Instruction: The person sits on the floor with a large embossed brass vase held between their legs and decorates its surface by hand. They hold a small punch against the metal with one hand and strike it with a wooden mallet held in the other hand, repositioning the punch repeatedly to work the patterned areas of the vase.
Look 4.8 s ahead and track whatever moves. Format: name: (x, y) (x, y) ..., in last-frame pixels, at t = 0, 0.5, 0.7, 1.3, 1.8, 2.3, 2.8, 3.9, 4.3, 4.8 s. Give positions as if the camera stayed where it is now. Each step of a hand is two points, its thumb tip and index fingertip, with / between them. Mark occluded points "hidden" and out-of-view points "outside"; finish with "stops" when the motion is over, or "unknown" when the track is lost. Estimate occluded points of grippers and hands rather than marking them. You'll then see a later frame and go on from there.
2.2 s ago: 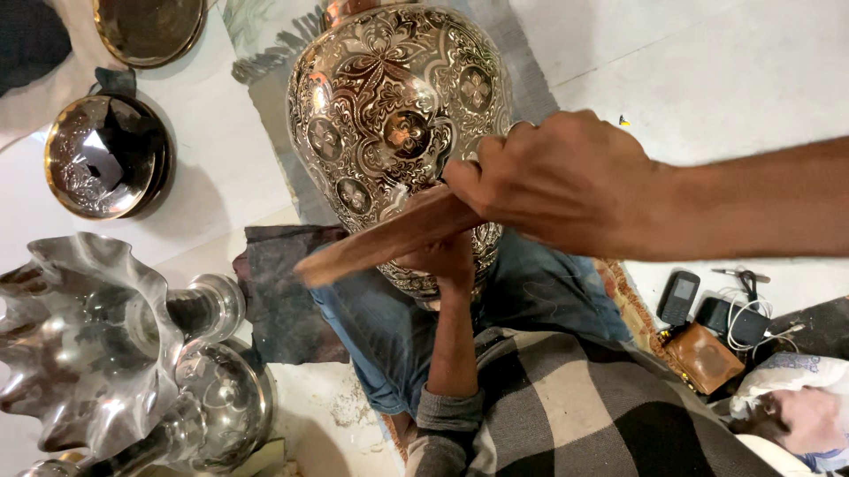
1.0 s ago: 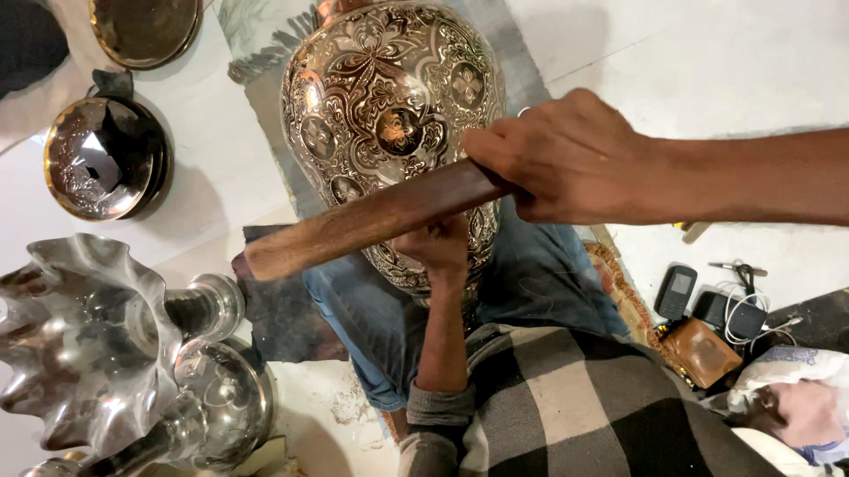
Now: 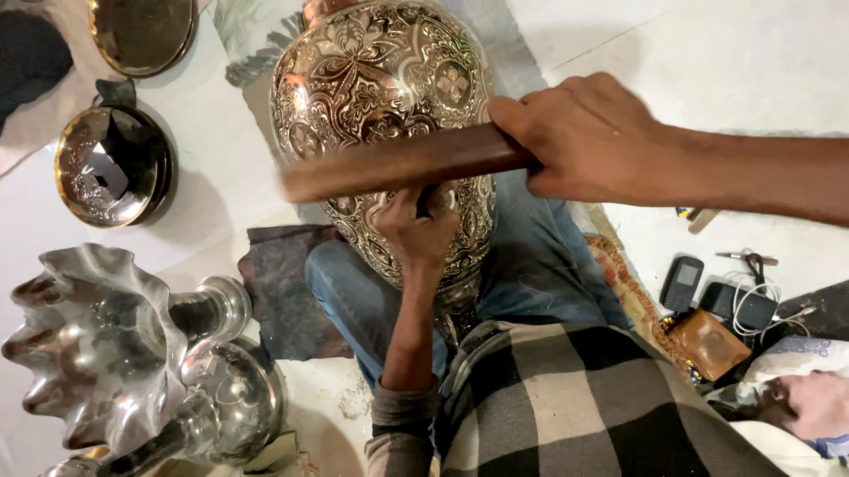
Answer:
wooden mallet stick: (414, 162) (407, 129) (406, 128) (426, 104) (464, 116) (494, 116) (533, 97) (565, 104) (571, 115) (546, 160)
small dark metal punch: (424, 201) (430, 192) (430, 194) (439, 178) (452, 168) (464, 169) (472, 169) (486, 172) (492, 176) (500, 187)
left hand: (435, 189)/(434, 170) (428, 190)/(433, 164) (431, 192)/(434, 170) (437, 186)/(451, 163) (441, 190)/(456, 155) (447, 187)/(464, 159) (456, 191)/(463, 178) (463, 196)/(480, 174) (462, 196)/(486, 177) (471, 199)/(494, 182)
right hand: (544, 168)/(518, 125) (534, 175)/(525, 124) (536, 180)/(530, 135) (544, 173)/(543, 140) (563, 176)/(549, 127) (574, 185)/(578, 162) (570, 191)/(569, 165) (570, 207)/(579, 187) (568, 218)/(575, 195) (553, 246)/(560, 226)

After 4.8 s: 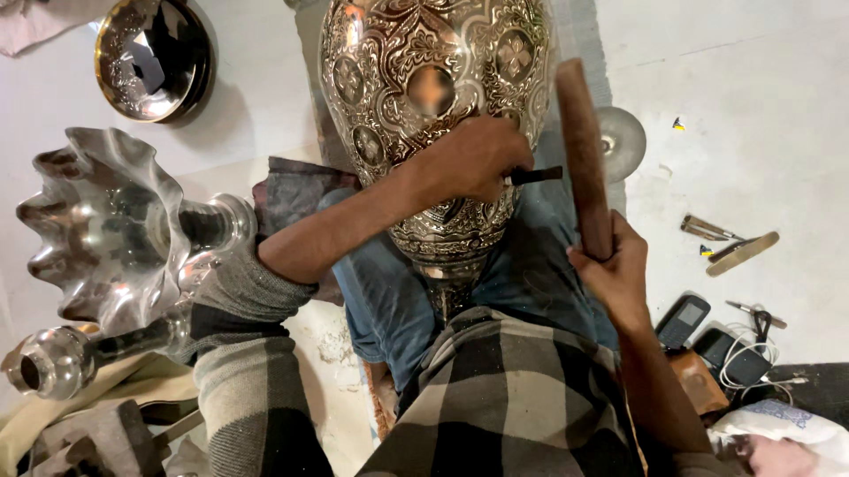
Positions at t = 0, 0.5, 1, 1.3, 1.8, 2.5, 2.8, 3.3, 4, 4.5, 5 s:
wooden mallet stick: (584, 162) (629, 179) (608, 193) (613, 199) (623, 209) (596, 198) (530, 173) (480, 117) (486, 141) (485, 163) (498, 130)
small dark metal punch: (529, 176) (533, 184) (530, 190) (528, 198) (523, 204) (442, 179) (462, 177) (463, 179) (465, 181) (458, 188) (468, 187)
left hand: (497, 182)/(524, 169) (494, 184)/(522, 178) (496, 190)/(523, 183) (494, 191)/(521, 188) (484, 197)/(498, 192) (456, 182)/(452, 160) (442, 189)/(452, 163) (433, 189)/(449, 162) (442, 186)/(462, 164) (443, 190)/(461, 177) (446, 199)/(469, 172)
right hand: (565, 250)/(578, 232) (556, 260)/(572, 246) (536, 256)/(555, 249) (540, 257)/(559, 247) (544, 244)/(555, 245) (542, 274)/(565, 254) (550, 266)/(565, 242) (580, 220)/(594, 189) (569, 232)/(585, 195) (569, 245)/(580, 218) (573, 238)/(577, 203)

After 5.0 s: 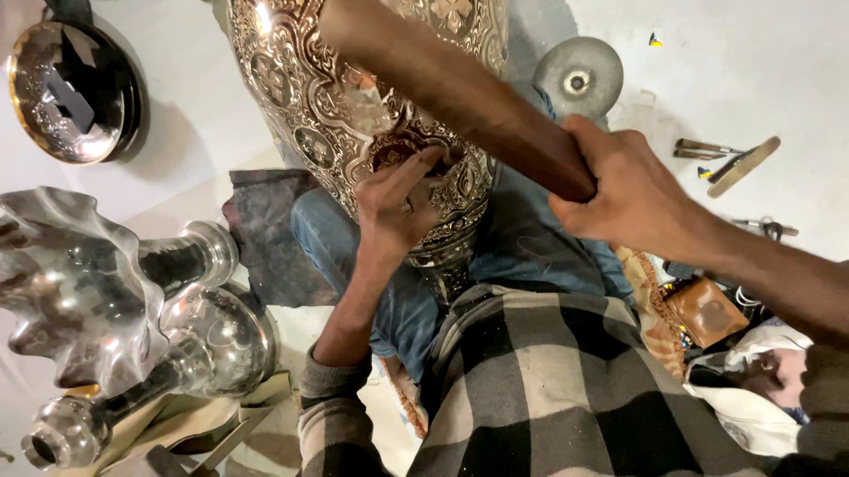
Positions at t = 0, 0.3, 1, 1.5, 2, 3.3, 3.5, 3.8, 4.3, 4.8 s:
wooden mallet stick: (458, 95) (456, 122) (473, 139) (466, 140) (516, 115) (589, 140) (591, 154) (516, 175) (590, 211) (550, 157)
small dark metal punch: (439, 164) (440, 163) (440, 171) (450, 174) (458, 175) (462, 194) (463, 197) (469, 204) (473, 215) (416, 158)
left hand: (419, 181)/(437, 148) (413, 178)/(433, 149) (416, 181)/(437, 154) (421, 191)/(449, 157) (420, 188)/(451, 159) (420, 213)/(459, 179) (418, 204)/(463, 179) (424, 209)/(470, 189) (419, 220)/(470, 200) (429, 161)/(416, 131)
right hand: (562, 199)/(559, 158) (573, 204)/(564, 153) (578, 211)/(578, 165) (559, 216)/(564, 176) (549, 207)/(567, 179) (551, 241)/(561, 230) (549, 243)/(568, 222) (540, 250)/(557, 236) (537, 255)/(554, 242) (530, 255)/(542, 228)

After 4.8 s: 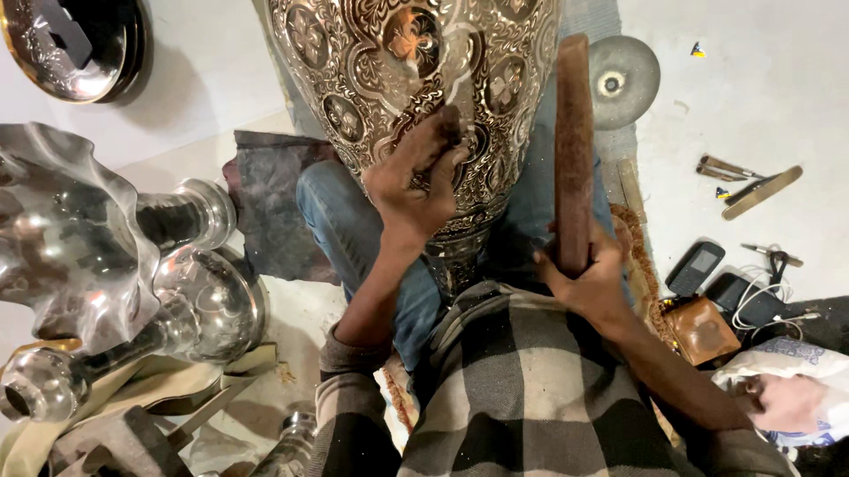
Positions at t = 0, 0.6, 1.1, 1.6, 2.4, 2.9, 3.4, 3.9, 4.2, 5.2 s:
wooden mallet stick: (573, 159) (552, 61) (471, 69) (489, 95) (491, 103) (488, 131) (531, 103) (543, 122) (548, 149) (529, 171)
small dark metal punch: (440, 143) (460, 131) (460, 133) (463, 145) (468, 152) (464, 161) (475, 162) (480, 173) (485, 174) (483, 192)
left hand: (454, 148)/(446, 116) (439, 141)/(450, 113) (430, 147)/(451, 122) (441, 160)/(463, 128) (440, 160)/(465, 133) (438, 167)/(465, 144) (435, 182)/(472, 148) (438, 184)/(479, 155) (436, 193)/(481, 158) (435, 198)/(487, 170)
right hand: (539, 256)/(555, 230) (612, 171)/(631, 122) (599, 172)/(606, 130) (605, 179)/(621, 127) (595, 198)/(605, 156) (580, 211)/(593, 172) (576, 206)/(590, 169) (577, 228)/(592, 198) (569, 240)/(586, 212) (552, 252)/(570, 228)

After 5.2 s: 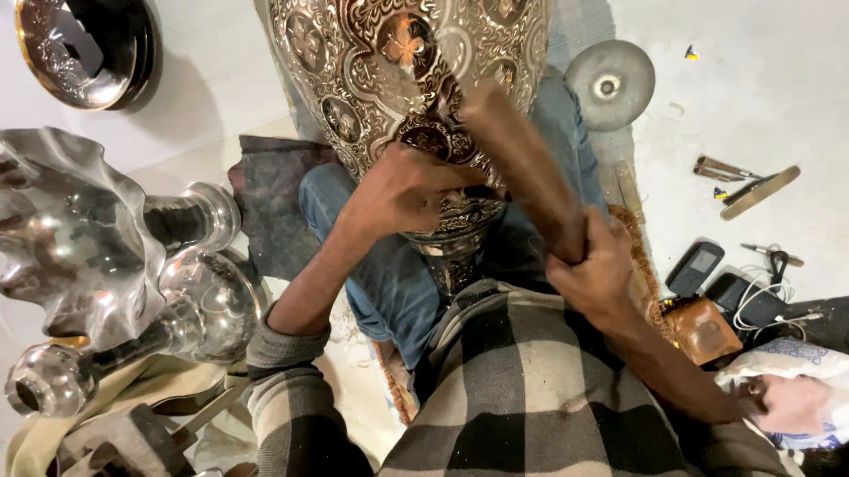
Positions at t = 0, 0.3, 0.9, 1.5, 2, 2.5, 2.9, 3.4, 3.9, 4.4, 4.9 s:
wooden mallet stick: (528, 172) (582, 199) (597, 155) (347, 173) (400, 180) (368, 196) (358, 195) (403, 150) (355, 144) (413, 79) (394, 54)
small dark metal punch: (480, 192) (477, 193) (400, 134) hidden hidden hidden hidden (433, 176) (435, 171) (434, 138) (437, 136)
left hand: (434, 198)/(484, 171) (432, 202)/(480, 176) (429, 139)/(391, 123) (449, 148)/(426, 133) (463, 140)/(423, 125) (476, 141)/(424, 132) (473, 136)/(423, 123) (454, 134)/(443, 121) (454, 133)/(452, 145) (451, 117)/(450, 104) (442, 125)/(452, 98)
right hand: (551, 253)/(569, 228) (555, 247)/(576, 232) (543, 244)/(562, 225) (566, 177)/(533, 131) (526, 138)/(542, 112) (489, 142)/(503, 124) (491, 156)/(505, 120) (525, 142)/(524, 103) (559, 143)/(550, 87) (571, 118)/(554, 47) (581, 128)/(574, 74)

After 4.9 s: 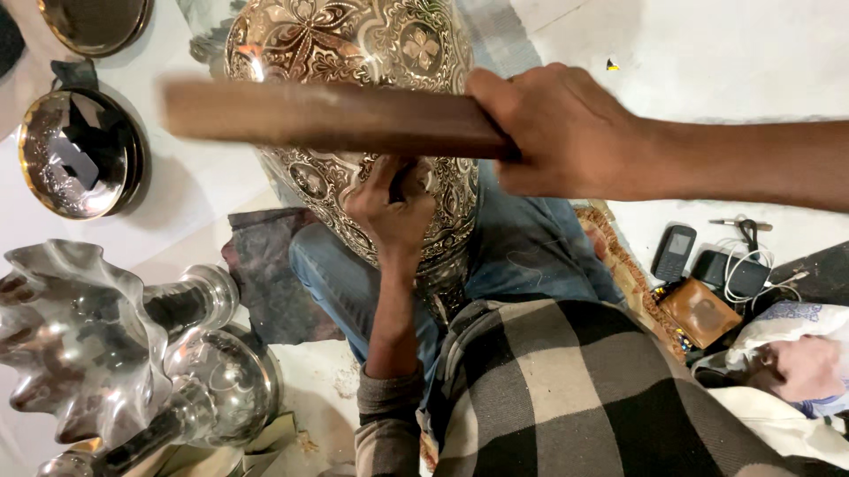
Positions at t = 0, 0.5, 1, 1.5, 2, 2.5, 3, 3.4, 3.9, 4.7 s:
wooden mallet stick: (345, 119) (395, 89) (431, 95) (517, 72) (472, 102) (585, 99) (576, 117) (598, 122) (546, 156) (553, 159)
small dark metal punch: (401, 180) (408, 160) (425, 146) (439, 145) (448, 148) (474, 153) (492, 161) (494, 169) (494, 180) (493, 160)
left hand: (404, 170)/(406, 145) (397, 171)/(416, 132) (413, 166)/(427, 131) (421, 167)/(435, 134) (426, 177)/(442, 153) (438, 174)/(458, 154) (455, 173)/(480, 152) (461, 177)/(483, 160) (448, 181)/(461, 175) (455, 167)/(474, 162)
right hand: (521, 149)/(502, 106) (530, 146)/(527, 96) (539, 161)/(542, 121) (546, 167)/(547, 134) (548, 183)/(561, 160) (545, 212)/(549, 188) (537, 219)/(552, 203) (534, 224)/(551, 208) (518, 226)/(538, 213) (513, 234)/(529, 221)

